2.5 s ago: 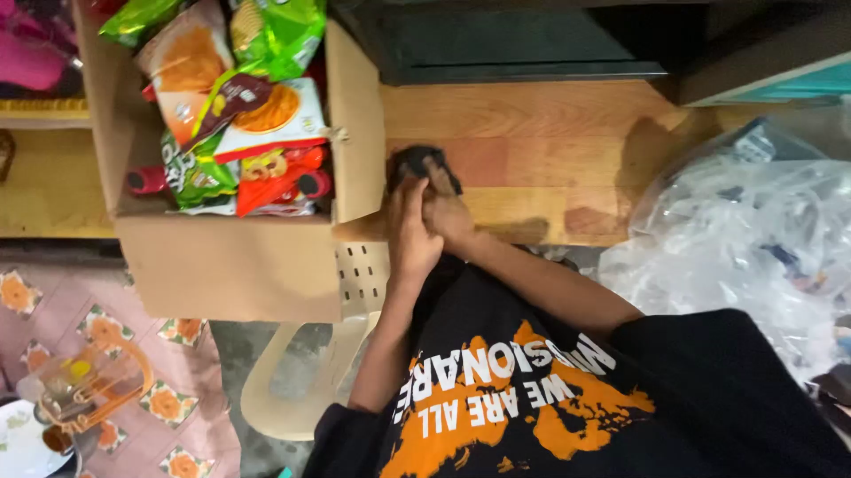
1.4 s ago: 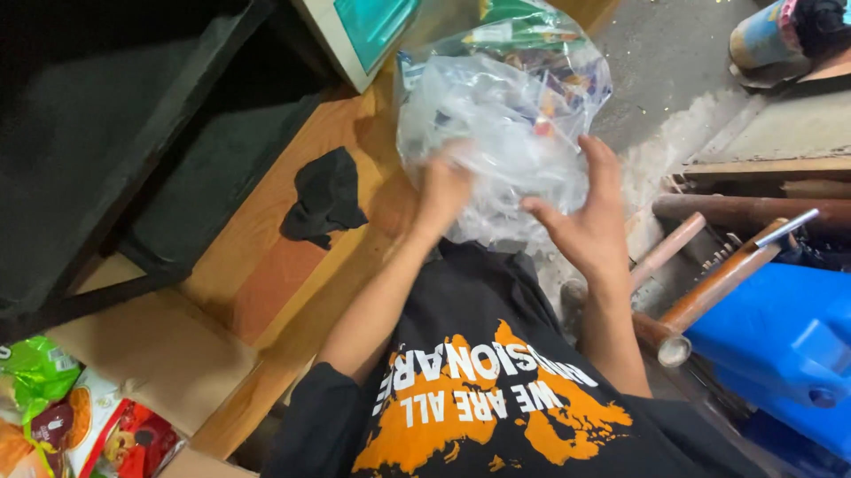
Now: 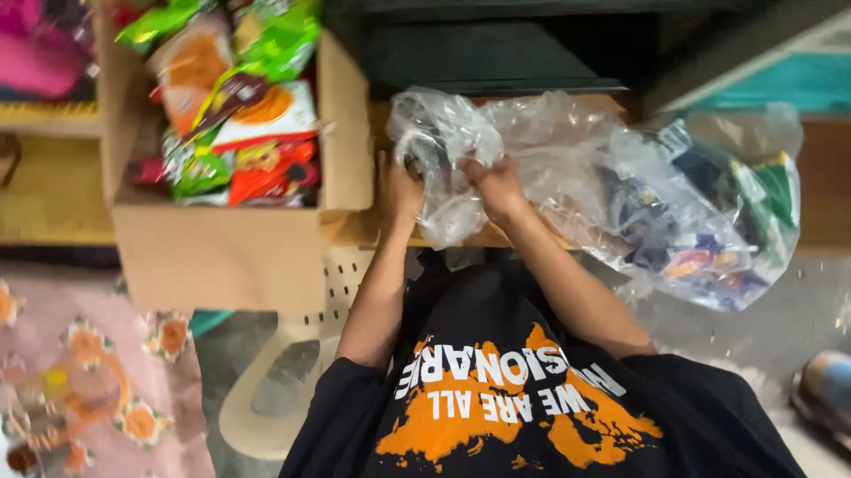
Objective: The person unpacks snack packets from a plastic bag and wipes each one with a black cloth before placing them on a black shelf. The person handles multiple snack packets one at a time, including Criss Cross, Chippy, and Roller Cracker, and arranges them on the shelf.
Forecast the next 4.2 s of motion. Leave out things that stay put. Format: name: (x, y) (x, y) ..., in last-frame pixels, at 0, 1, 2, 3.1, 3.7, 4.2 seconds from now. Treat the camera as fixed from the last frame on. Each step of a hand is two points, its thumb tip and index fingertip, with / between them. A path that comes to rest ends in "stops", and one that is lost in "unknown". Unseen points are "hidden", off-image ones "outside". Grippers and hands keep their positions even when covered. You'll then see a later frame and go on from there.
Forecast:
translucent plastic bag: (558, 179) (562, 186) (537, 160) (604, 156) (600, 136) (556, 140)
left hand: (417, 165)/(404, 143) (505, 158)/(505, 148) (472, 108)/(481, 102) (542, 74)/(555, 61) (521, 172)/(517, 91) (493, 139)/(485, 119)
right hand: (454, 161)/(462, 154) (550, 235)/(569, 211) (584, 191)/(573, 185) (663, 159)/(728, 117) (672, 135)/(703, 120) (617, 128)/(641, 78)

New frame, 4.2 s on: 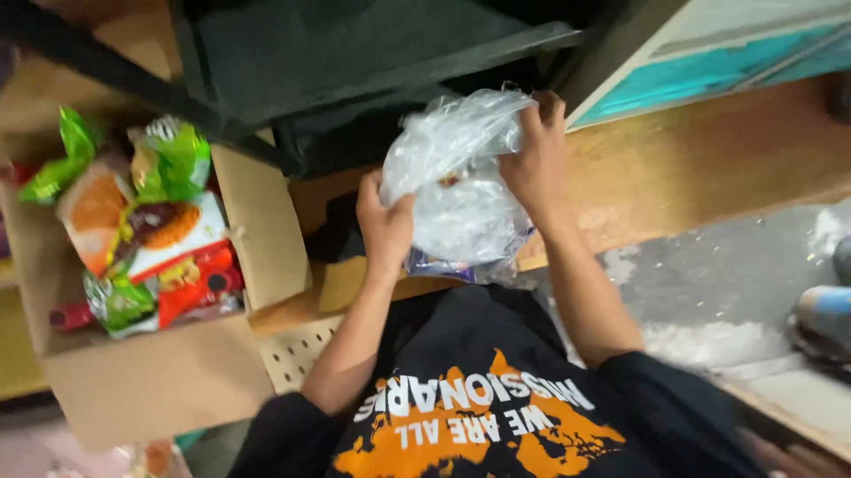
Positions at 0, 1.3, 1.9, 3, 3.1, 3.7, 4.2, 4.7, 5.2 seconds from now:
translucent plastic bag: (459, 186) (473, 168) (472, 171) (454, 173) (453, 172) (465, 169) (481, 177) (496, 176) (491, 190)
dark blue Criss Cross packet: hidden hidden (425, 164) (425, 164) (425, 164) (472, 157) (481, 161) (507, 157) (485, 170)
blue and orange cracker packet: hidden hidden (429, 188) (429, 188) (429, 188) (429, 188) (459, 186) (481, 197) (481, 197)
left hand: (406, 197)/(394, 180) (422, 199)/(409, 174) (390, 197)/(395, 139) (418, 216)/(405, 154) (402, 215)/(398, 154) (407, 187)/(406, 139) (403, 163)/(412, 159) (423, 155)/(417, 134) (452, 181)/(471, 142)
right hand: (515, 158)/(518, 111) (531, 145)/(540, 134) (491, 196)/(485, 163) (470, 169)/(436, 117) (458, 157)/(442, 124) (485, 156)/(493, 146) (458, 208)/(463, 174) (531, 166)/(523, 147) (495, 197)/(508, 197)

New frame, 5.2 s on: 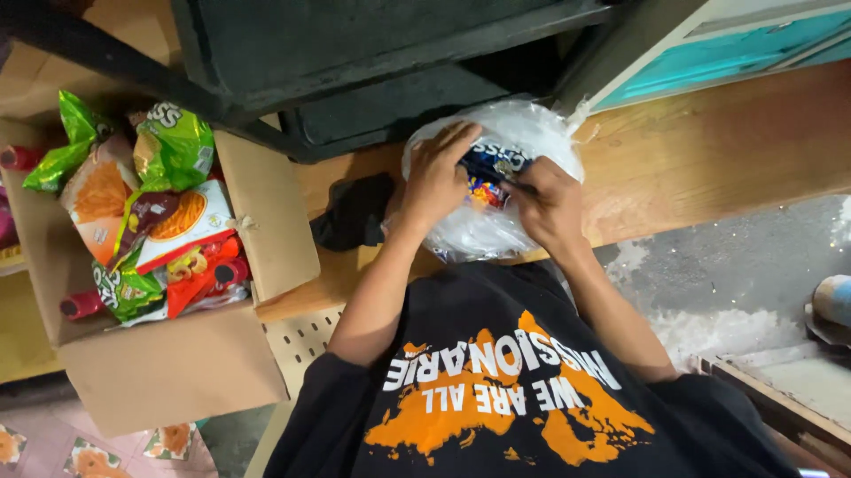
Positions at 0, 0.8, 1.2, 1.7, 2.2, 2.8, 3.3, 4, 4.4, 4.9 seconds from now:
black cloth: (352, 212) (352, 212) (320, 180) (393, 179) (378, 164) (406, 134) (455, 83) (364, 156) (362, 197) (391, 168)
dark blue Criss Cross packet: (495, 158) (404, 180) (298, 262) (306, 223) (334, 174) (419, 226) (398, 160) (419, 126) (377, 125) (344, 116)
left hand: (459, 168)/(480, 128) (414, 209)/(387, 172) (299, 273)/(240, 245) (292, 237)/(250, 209) (368, 200)/(335, 152) (414, 207)/(403, 201) (422, 182)/(375, 129) (409, 210)/(373, 167) (368, 171)/(368, 158) (309, 140)/(339, 133)
right hand: (504, 186)/(518, 186) (398, 278)/(411, 259) (324, 198)/(320, 204) (373, 206)/(376, 173) (375, 257)/(379, 203) (400, 215)/(417, 153) (431, 114)/(448, 76) (361, 236)/(350, 172) (351, 268)/(345, 216) (370, 234)/(359, 181)

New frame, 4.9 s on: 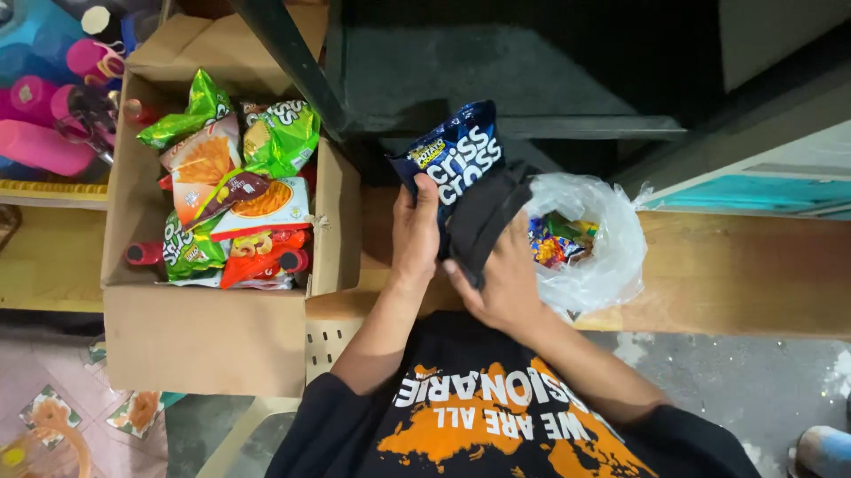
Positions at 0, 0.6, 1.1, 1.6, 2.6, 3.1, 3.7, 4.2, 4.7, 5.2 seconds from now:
black cloth: (485, 212) (487, 188) (528, 199) (564, 206) (503, 218) (575, 198) (511, 185) (532, 193) (535, 181) (489, 196)
dark blue Criss Cross packet: (455, 159) (439, 195) (485, 222) (498, 216) (475, 254) (485, 244) (467, 225) (475, 221) (479, 218) (433, 169)
left hand: (424, 171)/(441, 171) (444, 202)/(453, 187) (486, 202)/(484, 209) (483, 191)/(485, 196) (483, 249)/(486, 220) (504, 277)/(480, 198) (492, 243)/(473, 194) (501, 349)/(501, 327) (499, 223)/(491, 209) (420, 183)/(424, 177)
right hand: (447, 263)/(453, 215) (453, 249)/(486, 179) (516, 207)/(523, 188) (536, 237)/(565, 205) (479, 249)/(492, 209) (549, 189)/(575, 198) (486, 217)/(502, 177) (500, 188)/(517, 181) (516, 196)/(542, 165) (454, 247)/(461, 199)

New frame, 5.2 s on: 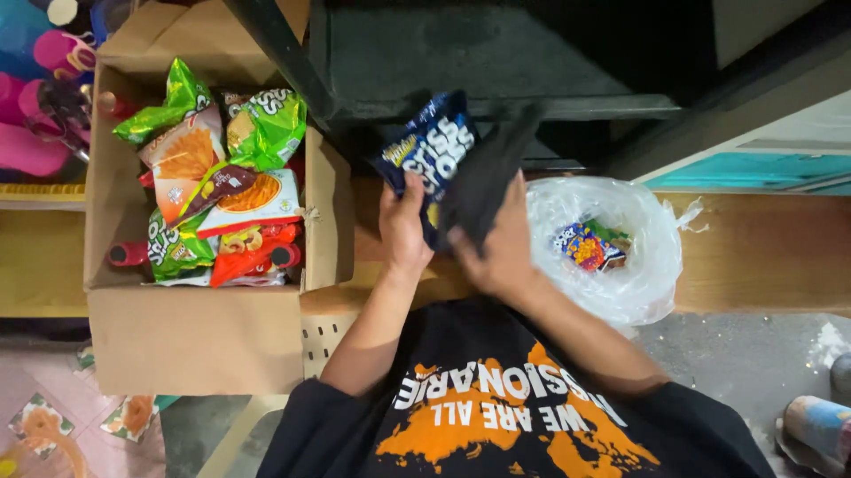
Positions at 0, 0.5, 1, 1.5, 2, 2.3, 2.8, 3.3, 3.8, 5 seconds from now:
black cloth: (485, 179) (511, 206) (466, 258) (497, 167) (461, 193) (441, 137) (450, 154) (613, 272) (597, 264) (566, 260)
translucent plastic bag: (601, 250) (601, 250) (601, 250) (601, 250) (601, 250) (601, 250) (601, 250) (601, 250) (584, 244) (556, 241)
dark blue Criss Cross packet: (428, 153) (449, 193) (456, 181) (450, 212) (432, 152) (412, 129) (416, 138) (404, 136) stops
blue and orange cracker packet: (584, 247) (584, 247) (584, 247) (584, 247) (584, 247) (584, 247) (584, 247) (588, 240) (559, 254) (549, 258)
left hand: (414, 168)/(418, 163) (461, 210)/(421, 189) (436, 187)/(442, 178) (444, 226)/(446, 193) (442, 182)/(409, 133) (424, 133)/(402, 105) (414, 142)/(405, 124) (561, 258)/(573, 262) (542, 278)/(539, 259) (531, 252)/(541, 233)
right hand: (452, 234)/(457, 183) (497, 200)/(507, 209) (453, 265)/(466, 251) (469, 177)/(488, 148) (443, 190)/(452, 168) (432, 177)/(434, 140) (433, 186)/(445, 149) (601, 262)/(617, 260) (585, 274)/(601, 253) (583, 228)/(583, 228)

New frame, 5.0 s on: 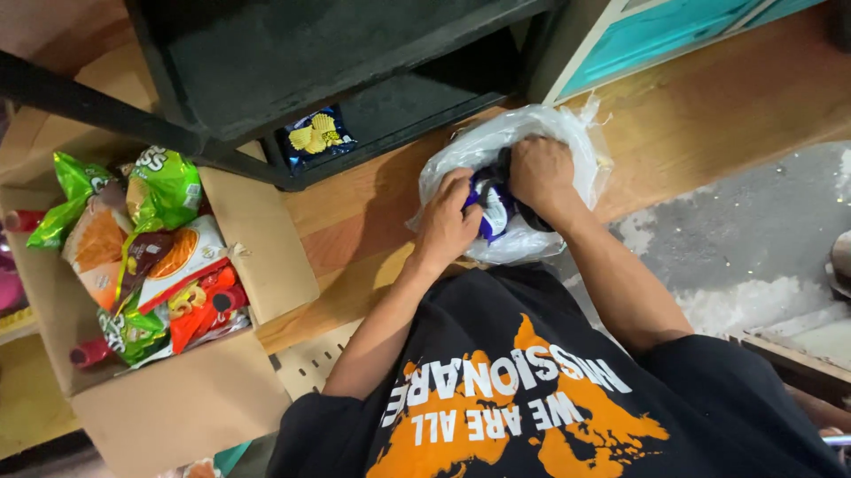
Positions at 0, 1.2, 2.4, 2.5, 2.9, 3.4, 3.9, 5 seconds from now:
black cloth: (519, 199) (544, 221) (529, 140) (509, 123) (400, 156) (395, 132) (350, 161) (336, 203)
translucent plastic bag: (508, 183) (522, 177) (593, 171) stops
blue and orange cracker packet: (488, 206) (478, 197) hidden hidden (515, 187) stops
green Chicharron packet: hidden (517, 190) (456, 177) (431, 191) (360, 255) (378, 229) (365, 216) (357, 165)
left hand: (471, 206)/(473, 184) (461, 188)/(455, 184) (484, 211)/(442, 131) (442, 216)/(393, 143) (397, 258)/(383, 231) (400, 241)/(379, 211) (398, 226)/(357, 206) (371, 216)/(362, 204)
right hand: (522, 161)/(524, 161) (537, 220)/(527, 200) (517, 147)/(546, 113) (502, 124)/(533, 100) (355, 228)/(340, 217) (382, 183)/(382, 172) (351, 213)/(333, 161) (344, 275)/(319, 211)

